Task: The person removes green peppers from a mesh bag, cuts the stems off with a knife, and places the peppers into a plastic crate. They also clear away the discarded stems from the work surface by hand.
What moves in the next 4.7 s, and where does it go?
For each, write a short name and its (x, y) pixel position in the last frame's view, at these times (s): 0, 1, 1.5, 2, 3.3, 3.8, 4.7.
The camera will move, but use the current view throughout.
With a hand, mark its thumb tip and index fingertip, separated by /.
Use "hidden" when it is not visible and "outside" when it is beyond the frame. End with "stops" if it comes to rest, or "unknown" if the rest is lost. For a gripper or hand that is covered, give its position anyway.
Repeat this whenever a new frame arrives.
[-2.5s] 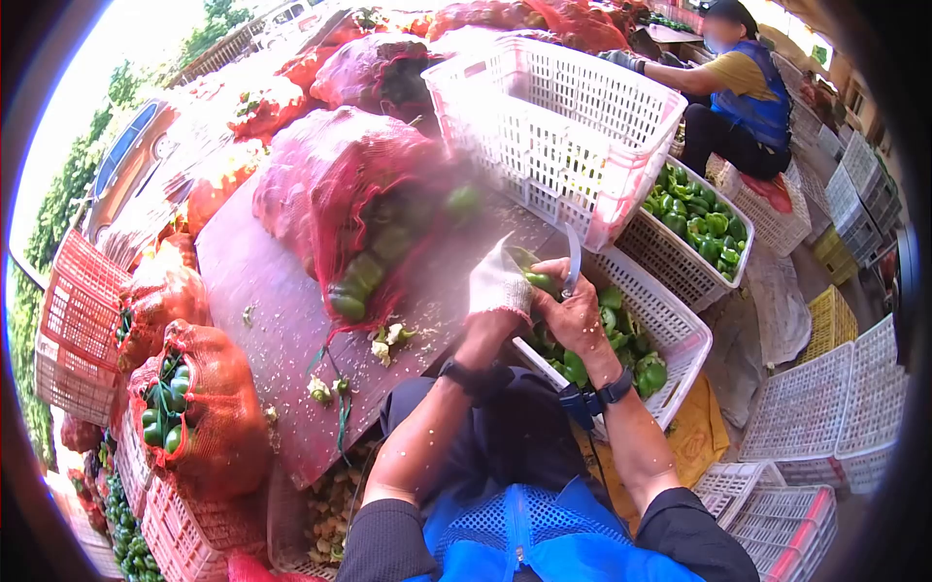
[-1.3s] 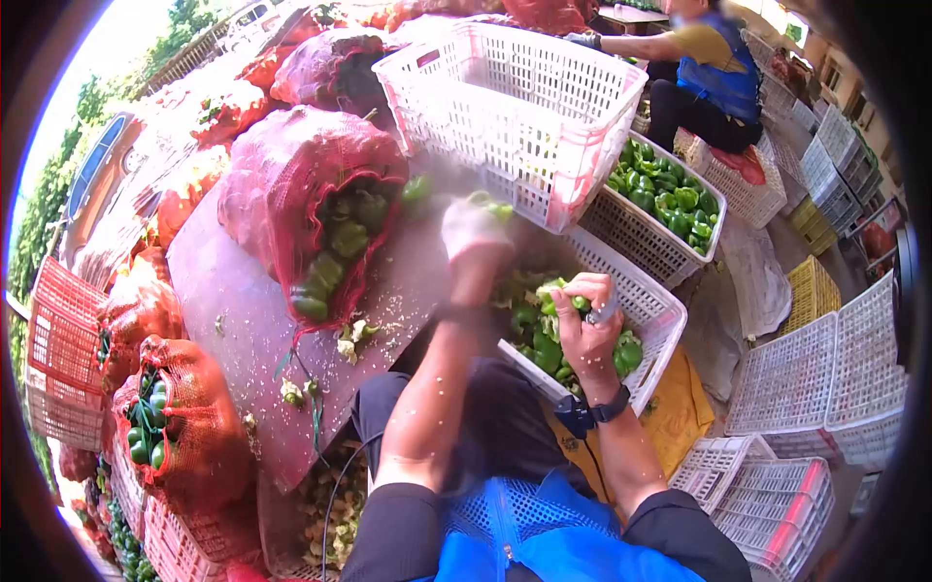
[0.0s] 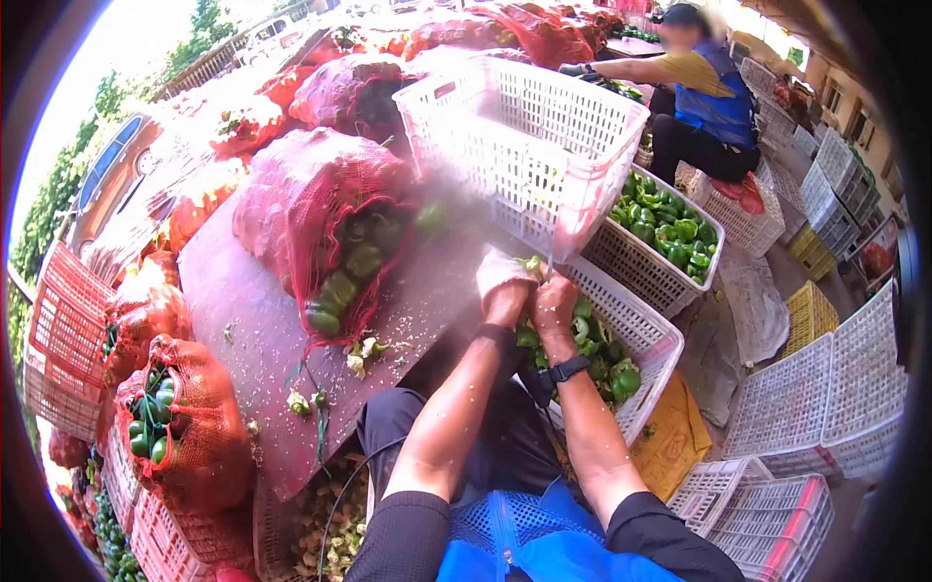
small curved knife: (549, 271) (549, 279) (543, 271) (541, 301) (466, 248) (478, 256) (502, 274)
green bell pepper: (530, 268) (523, 280) (507, 281) hidden hidden hidden hidden
green bell pepper: (431, 220) (431, 220) (431, 220) (431, 220) (445, 273) (451, 273) (476, 285)
left hand: (524, 289)/(519, 286) (527, 291)/(524, 276) (502, 286)/(495, 275) (322, 296)/(327, 293) (448, 276)/(436, 249) (455, 268)/(450, 263) (474, 278)/(464, 261)
right hand: (537, 273)/(538, 256) (525, 291)/(522, 270) (504, 292)/(500, 277) (542, 321)/(537, 307) (455, 262)/(457, 290) (475, 285)/(478, 308) (475, 289)/(478, 268)

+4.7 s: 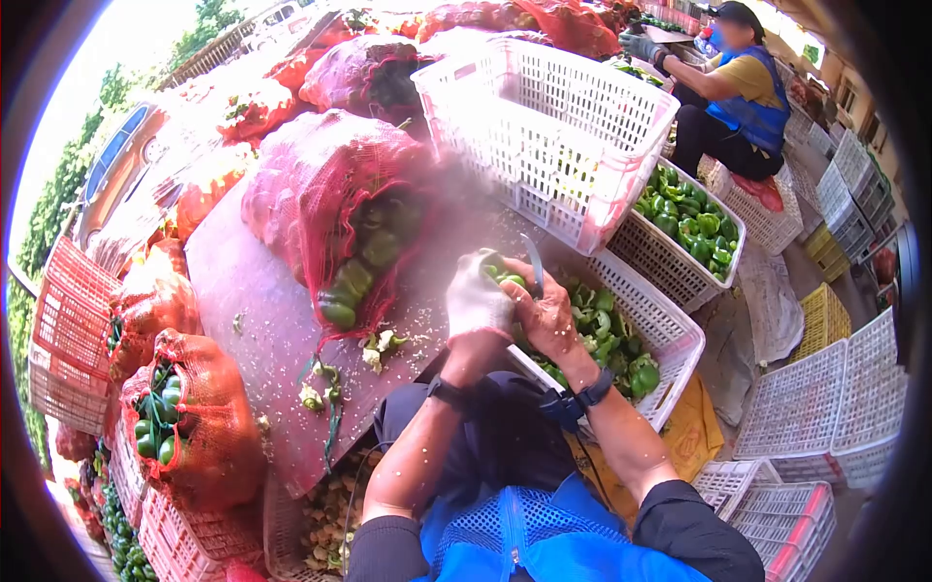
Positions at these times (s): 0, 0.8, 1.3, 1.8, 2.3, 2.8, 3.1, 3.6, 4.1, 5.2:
small curved knife: (534, 269) (571, 275) (630, 281) (536, 259) (589, 244) (635, 231) (531, 255) (356, 279) hidden (354, 265)
green bell pepper: (504, 279) (527, 284) (525, 275) (544, 294) (543, 270) (574, 282) hidden hidden hidden hidden
green bell pepper: (338, 310) (338, 310) (338, 310) (338, 310) (338, 310) (338, 310) (338, 310) (338, 310) (326, 314) (342, 286)
pink mesh bag of peppers: (338, 207) (338, 207) (338, 207) (338, 207) (338, 207) (338, 207) (338, 207) (338, 207) (329, 232) (325, 206)
left hand: (503, 272)/(493, 254) (528, 289)/(528, 272) (514, 242)/(524, 248) (551, 292)/(547, 279) (528, 307)/(531, 282) (563, 271)/(555, 264) (520, 281)/(512, 265) (309, 341)/(318, 342) (323, 386)/(323, 380) (318, 340)/(318, 331)
right hand: (507, 285)/(508, 262) (544, 298)/(536, 276) (595, 295)/(588, 276) (561, 307)/(550, 271) (560, 274)/(556, 257) (594, 260)/(602, 238) (514, 289)/(503, 261) (374, 315)/(364, 292) (330, 329)/(329, 293) (339, 306)/(354, 285)

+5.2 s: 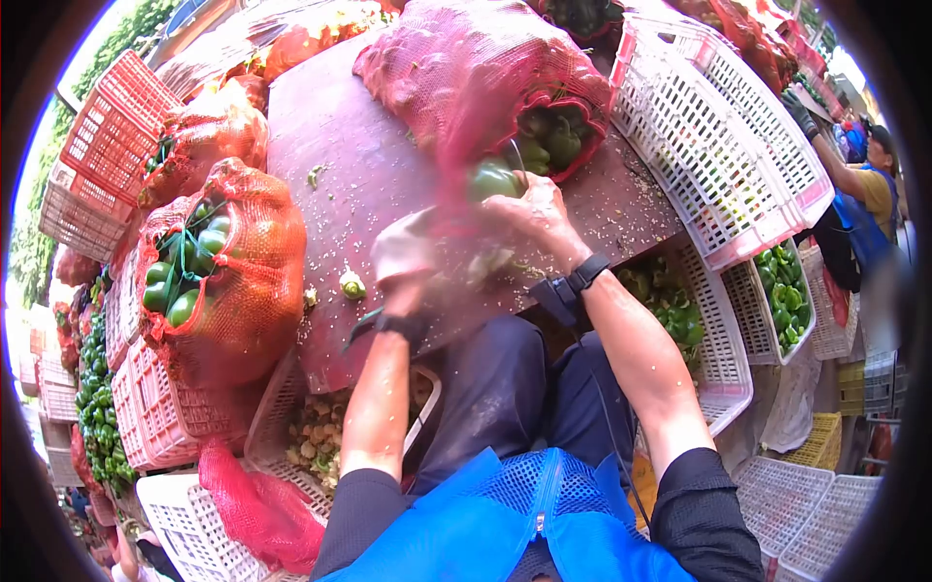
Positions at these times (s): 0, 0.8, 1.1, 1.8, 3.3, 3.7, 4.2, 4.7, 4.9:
small curved knife: (520, 167) hidden hidden (481, 156) (684, 290) (710, 283) (748, 292) (754, 318) hidden
green bell pepper: (494, 183) (463, 215) (457, 220) (452, 208) (615, 230) (674, 261) (690, 286) (676, 259) (676, 288)
left hand: (435, 230)/(437, 220) (398, 227)/(404, 221) (400, 226)/(405, 225) (397, 216)/(389, 204) (612, 233)/(578, 168) (657, 248)/(659, 222) (689, 286)/(694, 263) (674, 205)/(683, 225) (668, 244)/(681, 259)
right hand: (487, 204)/(503, 188) (458, 236)/(473, 203) (456, 246)/(470, 205) (473, 229)/(448, 187) (674, 308)/(654, 280) (682, 286)/(697, 239) (717, 307)/(709, 269) (727, 322)/(744, 294) (703, 327)/(727, 284)

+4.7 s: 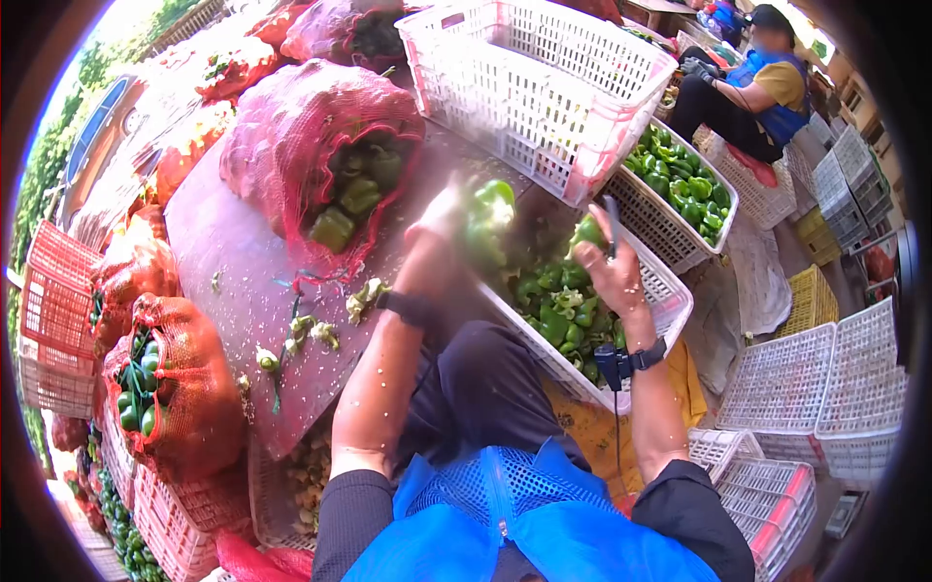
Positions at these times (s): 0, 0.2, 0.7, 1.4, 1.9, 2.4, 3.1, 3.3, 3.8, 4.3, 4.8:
small curved knife: (612, 228) hidden hidden hidden hidden (529, 206) (509, 241) (485, 237) (466, 216) (371, 226) (420, 217)
green bell pepper: (489, 218) (503, 243) (511, 239) (517, 226) (526, 221) hidden hidden hidden hidden hidden hidden
green bell pepper: (332, 228) (332, 228) (332, 228) (332, 228) (332, 228) (332, 228) (337, 229) (339, 229) (343, 230) (360, 245) (370, 239)
left hand: (458, 173)/(482, 185) (490, 207)/(513, 214) (518, 227)/(531, 228) (515, 235)/(509, 231) (521, 254)/(514, 236) (535, 221)/(526, 213) (342, 213)/(336, 216) (343, 214)/(322, 224) (334, 231)/(338, 231) (371, 251)/(371, 233) (325, 223)/(369, 218)
right hand: (578, 247)/(592, 210) (537, 266)/(530, 214) (529, 241)/(522, 201) (525, 232)/(521, 209) (544, 212)/(548, 199) (516, 243)/(507, 210) (480, 267)/(476, 271) (459, 264)/(457, 266) (442, 247)/(439, 246) (370, 263)/(366, 239) (398, 246)/(384, 218)

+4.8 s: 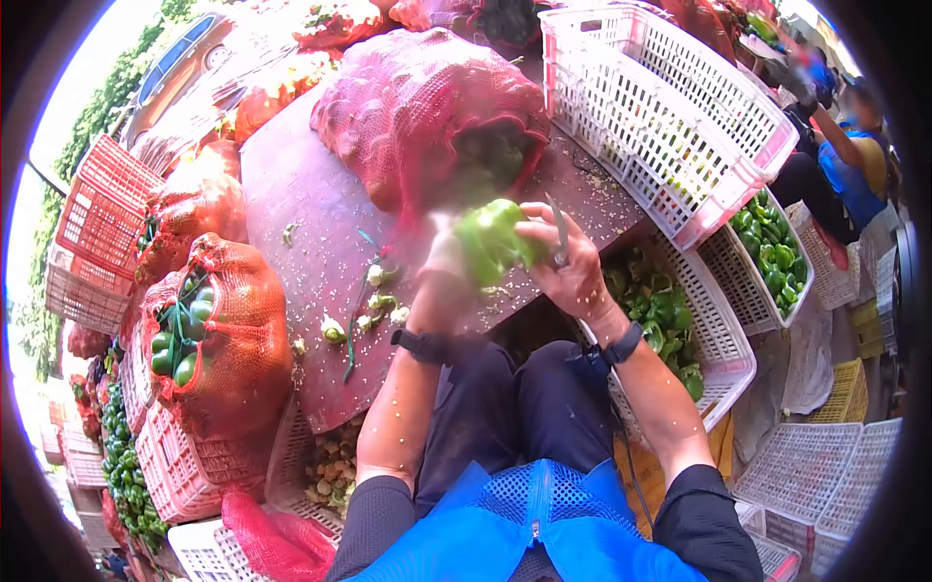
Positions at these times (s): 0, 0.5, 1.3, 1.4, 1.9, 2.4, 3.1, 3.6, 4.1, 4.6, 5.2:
small curved knife: (559, 233) (658, 237) (620, 279) (626, 279) (661, 241) (653, 249) (514, 139) (549, 154) (612, 233) hidden hidden
green bell pepper: (495, 240) (572, 242) (624, 312) (624, 309) (665, 280) hidden hidden hidden hidden hidden hidden
green bell pepper: hidden hidden hidden hidden hidden hidden hidden (518, 171) (539, 216) (559, 214) (628, 244)
left hand: (443, 207)/(493, 214) (540, 257)/(536, 237) (612, 306)/(619, 297) (607, 304)/(617, 291) (645, 297)/(648, 260) (614, 274)/(621, 250) (387, 275)/(392, 263) (468, 241)/(460, 219) (536, 231)/(539, 209) (552, 200)/(541, 182) (585, 226)/(594, 212)
right hand: (526, 257)/(522, 224) (598, 262)/(602, 237) (625, 301)/(625, 264) (626, 300)/(628, 265) (666, 268)/(672, 245) (626, 276)/(631, 246) (496, 170)/(516, 141) (522, 190)/(529, 155) (596, 234)/(582, 242) (603, 295)/(590, 324) (629, 267)/(642, 222)

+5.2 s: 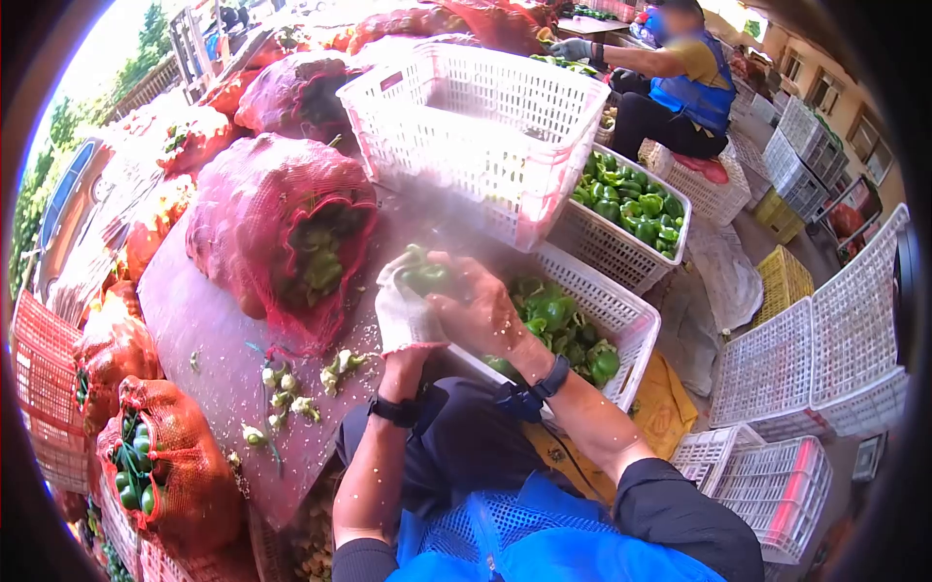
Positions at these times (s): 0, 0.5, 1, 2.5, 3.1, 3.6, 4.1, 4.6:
small curved knife: hidden hidden (579, 261) (525, 261) (544, 228) (484, 227) (429, 227) (386, 228)
green bell pepper: (428, 276) (445, 281) (439, 261) (485, 287) (501, 325) hidden hidden hidden
green bell pepper: hidden hidden hidden hidden hidden hidden (313, 262) (353, 258)
left hand: (400, 275)/(407, 259) (458, 308)/(433, 261) (450, 259)/(444, 246) (477, 309)/(459, 298) (488, 277)/(469, 253) (293, 343)/(297, 342) (272, 346)/(277, 331) (339, 274)/(331, 258)
right hand: (432, 297)/(436, 252) (458, 299)/(453, 271) (533, 284)/(530, 263) (501, 283)/(498, 269) (506, 264)/(508, 240) (336, 284)/(331, 255) (327, 288)/(323, 243) (376, 267)/(368, 259)

